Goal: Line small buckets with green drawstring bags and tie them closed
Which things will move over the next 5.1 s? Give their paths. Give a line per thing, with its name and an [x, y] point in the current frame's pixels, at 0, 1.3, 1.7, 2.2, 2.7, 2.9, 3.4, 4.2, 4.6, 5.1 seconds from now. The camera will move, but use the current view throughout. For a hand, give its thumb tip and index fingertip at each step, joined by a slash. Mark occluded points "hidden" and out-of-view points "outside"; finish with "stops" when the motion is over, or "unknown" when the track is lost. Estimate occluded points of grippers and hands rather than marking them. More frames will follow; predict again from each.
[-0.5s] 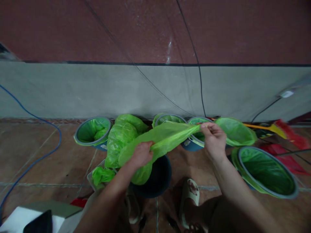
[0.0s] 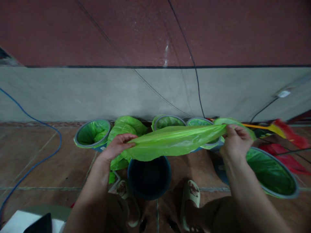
green drawstring plastic bag: [174, 141] [159, 151] [158, 156] [161, 159] [161, 149] [165, 151] [160, 170] [148, 165] [147, 165] [146, 153]
right hand: [228, 126]/[229, 127] [156, 158]/[153, 159] [159, 151]/[158, 152] [162, 148]/[163, 150] [208, 130]/[208, 126] [219, 128]/[221, 125] [178, 138]/[176, 133] [173, 155]/[169, 154] [173, 153]/[170, 143] [176, 161]/[174, 158]

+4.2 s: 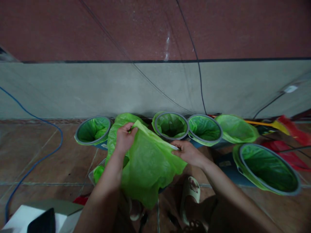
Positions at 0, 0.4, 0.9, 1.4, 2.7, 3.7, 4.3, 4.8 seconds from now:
green drawstring plastic bag: [148, 162] [147, 162] [146, 150] [141, 148] [177, 167] [199, 175] [198, 169] [204, 166]
left hand: [138, 129]/[139, 127] [131, 126]/[131, 125] [119, 125]/[118, 123] [100, 128]/[98, 129] [165, 145]/[166, 143] [158, 155]/[159, 151] [138, 144]/[138, 139] [131, 134]/[131, 128]
right hand: [173, 152]/[169, 151] [174, 150]/[171, 140] [177, 158]/[174, 155] [179, 152]/[180, 154] [176, 142]/[173, 137] [215, 126]/[217, 123] [220, 128]/[219, 126] [229, 126]/[231, 125]

